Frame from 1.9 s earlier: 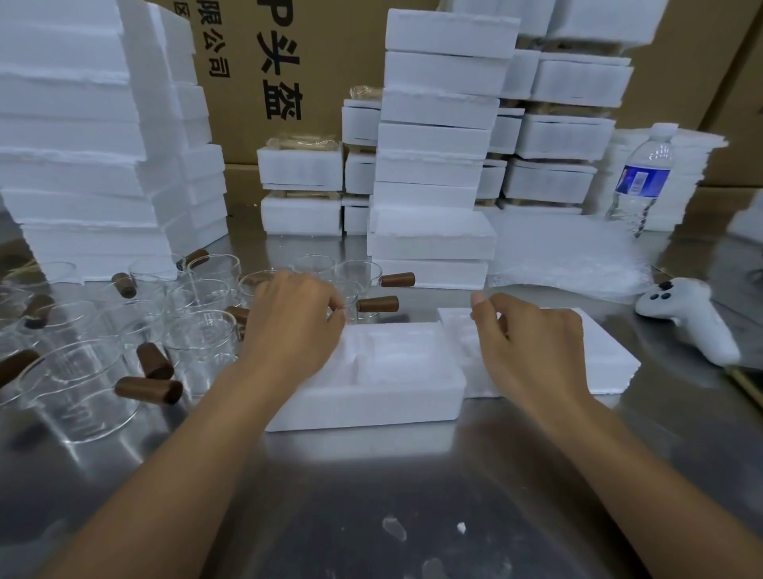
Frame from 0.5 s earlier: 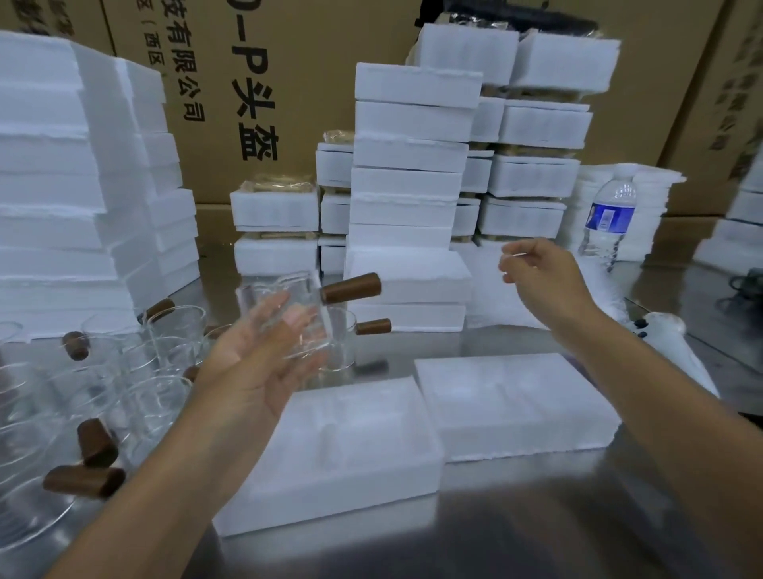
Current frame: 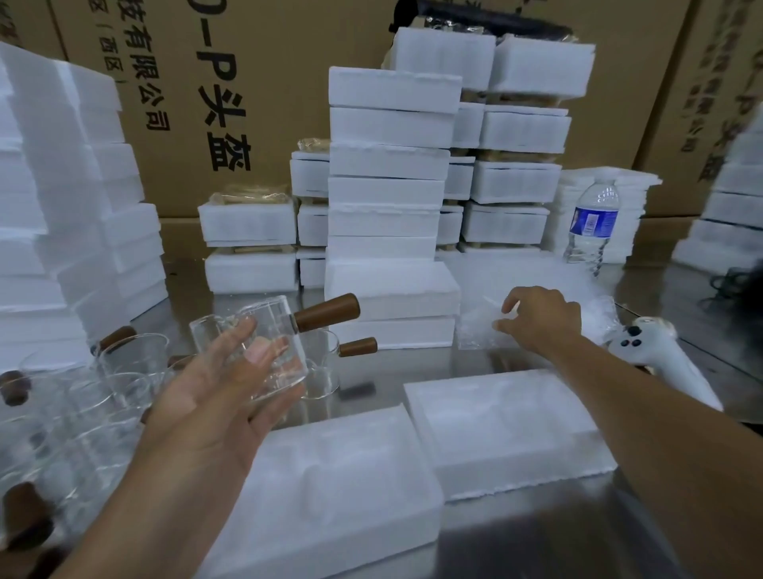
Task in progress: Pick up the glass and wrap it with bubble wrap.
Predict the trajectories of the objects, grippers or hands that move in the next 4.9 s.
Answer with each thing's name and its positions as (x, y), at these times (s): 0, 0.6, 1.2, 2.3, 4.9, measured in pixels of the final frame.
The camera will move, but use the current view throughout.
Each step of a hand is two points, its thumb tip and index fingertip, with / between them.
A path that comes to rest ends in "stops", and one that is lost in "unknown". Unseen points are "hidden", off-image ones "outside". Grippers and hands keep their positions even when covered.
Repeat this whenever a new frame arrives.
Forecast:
glass cup with wooden handle: (253, 352) (233, 341) (184, 332) (463, 268) hidden
bubble wrap sheet: (525, 298) (483, 262) (299, 451) (303, 411) (453, 387)
left hand: (255, 352)/(264, 313) (245, 360)/(265, 308) (193, 328)/(227, 295) (405, 382)/(375, 385) (390, 405)/(358, 328)
right hand: (494, 314)/(504, 309) (475, 216)/(475, 224) (337, 437)/(328, 392) (498, 320)/(483, 309) unknown

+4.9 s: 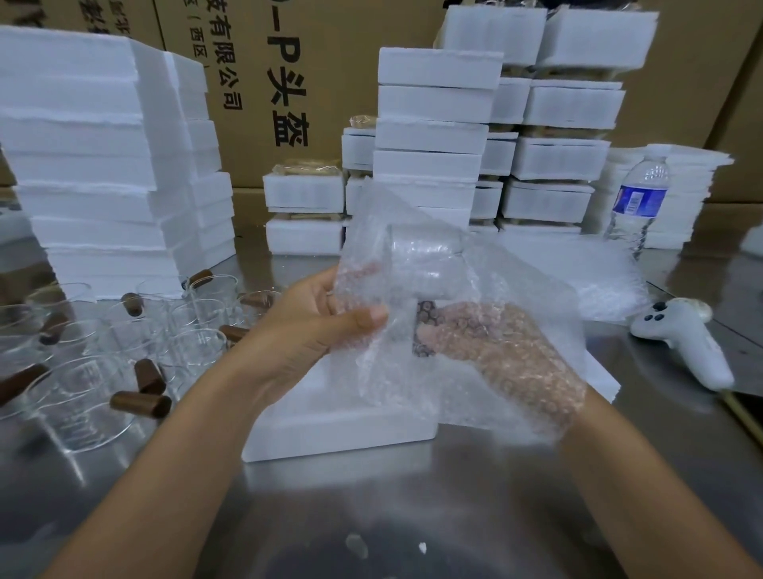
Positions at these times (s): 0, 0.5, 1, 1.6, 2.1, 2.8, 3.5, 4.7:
glass cup with wooden handle: hidden (403, 291) (328, 285) (367, 296) (401, 320) (393, 316) (408, 326) (401, 329)
bubble wrap sheet: (453, 316) (449, 344) (387, 260) (417, 245) (447, 267) (425, 255) (427, 289) (411, 309)
left hand: (398, 318)/(383, 269) (401, 326)/(398, 288) (328, 260)/(353, 249) (372, 284)/(372, 258) (430, 353)/(412, 275) (423, 338)/(393, 273) (439, 348)/(427, 284) (437, 367)/(416, 308)

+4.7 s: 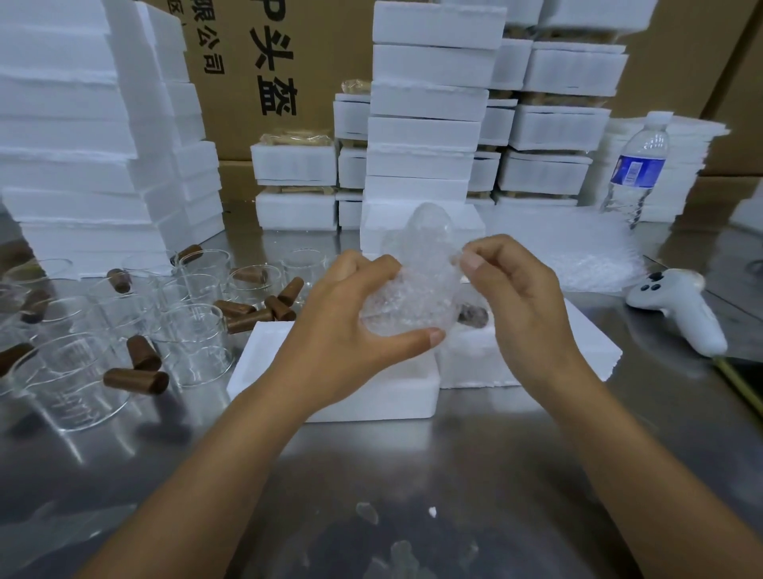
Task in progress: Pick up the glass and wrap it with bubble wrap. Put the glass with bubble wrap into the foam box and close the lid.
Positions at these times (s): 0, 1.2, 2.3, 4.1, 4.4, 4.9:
glass cup with wooden handle: (408, 298) (393, 284) (481, 294) (441, 329) (441, 329) hidden
bubble wrap sheet: (417, 277) (402, 279) (488, 294) (450, 328) (450, 328) hidden
white foam box lid: (352, 388) (352, 388) (352, 388) (408, 167) (473, 257) (483, 299)
left hand: (446, 336)/(421, 278) (433, 309)/(402, 282) (448, 324)/(458, 307) (321, 213)/(319, 191) (365, 283)/(372, 231) (388, 281)/(391, 263)
right hand: (459, 259)/(445, 261) (466, 243)/(443, 266) (527, 272)/(518, 279) (594, 210)/(548, 216) (559, 239)/(541, 236) (558, 266)/(550, 275)

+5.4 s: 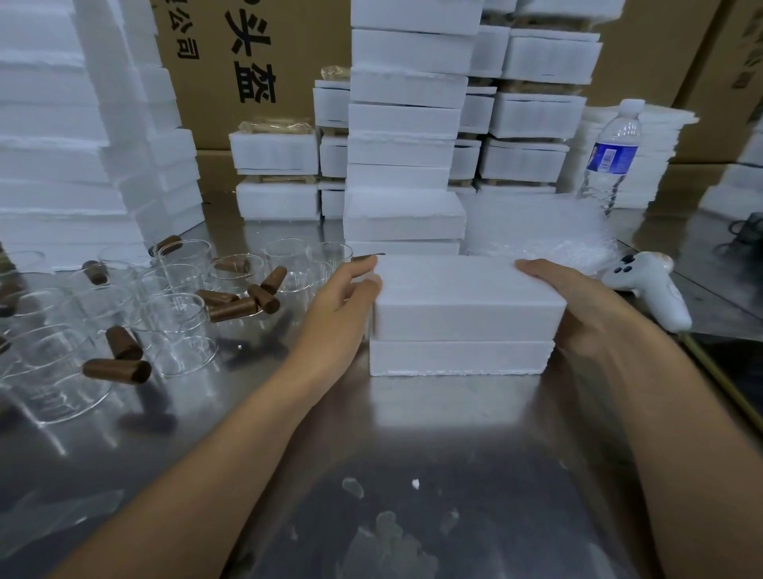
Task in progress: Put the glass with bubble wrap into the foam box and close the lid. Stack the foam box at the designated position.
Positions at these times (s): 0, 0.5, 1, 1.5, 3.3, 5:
white foam box lid: (465, 298) (464, 299) (457, 270) (431, 108) (409, 159) (409, 159)
white foam box base: (461, 355) (460, 355) (447, 327) (411, 154) (404, 198) (404, 198)
left hand: (373, 272)/(384, 253) (378, 281)/(382, 280) (373, 258)/(369, 252) (363, 267)/(397, 280) unknown
right hand: (507, 263)/(503, 275) (509, 266)/(513, 286) (512, 248)/(491, 259) (476, 82)/(473, 96) unknown

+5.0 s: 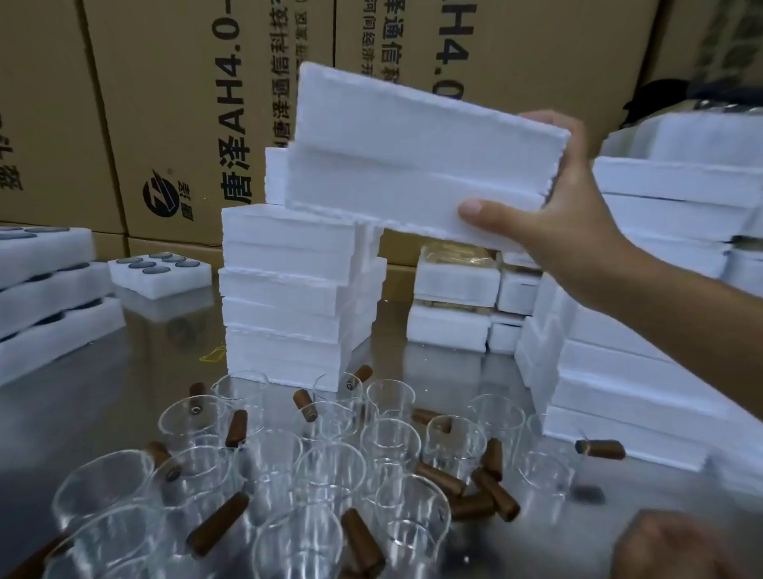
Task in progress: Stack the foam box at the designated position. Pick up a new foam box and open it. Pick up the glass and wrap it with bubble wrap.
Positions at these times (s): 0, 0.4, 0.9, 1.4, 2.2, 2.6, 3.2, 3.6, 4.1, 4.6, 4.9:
white foam box lid: hidden outside outside outside (652, 522) (676, 548) outside outside outside outside outside

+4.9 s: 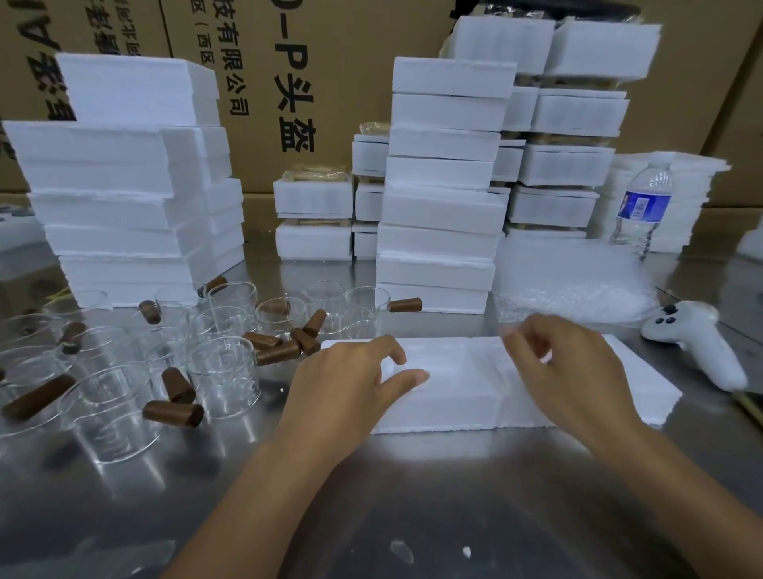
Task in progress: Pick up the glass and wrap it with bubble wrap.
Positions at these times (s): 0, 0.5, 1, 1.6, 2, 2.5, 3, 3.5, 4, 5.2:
glass cup with wooden handle: (367, 312) (367, 309) (376, 256) (365, 270) (358, 263) (358, 262) (323, 249) (312, 246) (419, 291) (523, 251)
bubble wrap sheet: hidden hidden hidden hidden (570, 278) (569, 275) (466, 228) (403, 378) (403, 378) (393, 362)
left hand: (426, 370)/(407, 355) (360, 309)/(369, 307) (357, 283)/(342, 276) (331, 272)/(363, 274) (322, 266)/(353, 268) (325, 267)/(357, 264) (289, 256)/(341, 252) (281, 253)/(327, 248) (421, 305)/(410, 261) (408, 337)/(414, 351)
right hand: (506, 328)/(517, 359) (413, 310)/(392, 298) (422, 269)/(415, 283) (546, 253)/(543, 262) (533, 308)/(537, 278) (547, 279)/(554, 285) (470, 241)/(473, 253) (422, 341)/(413, 323) (453, 325)/(439, 297) (529, 290)/(519, 267)

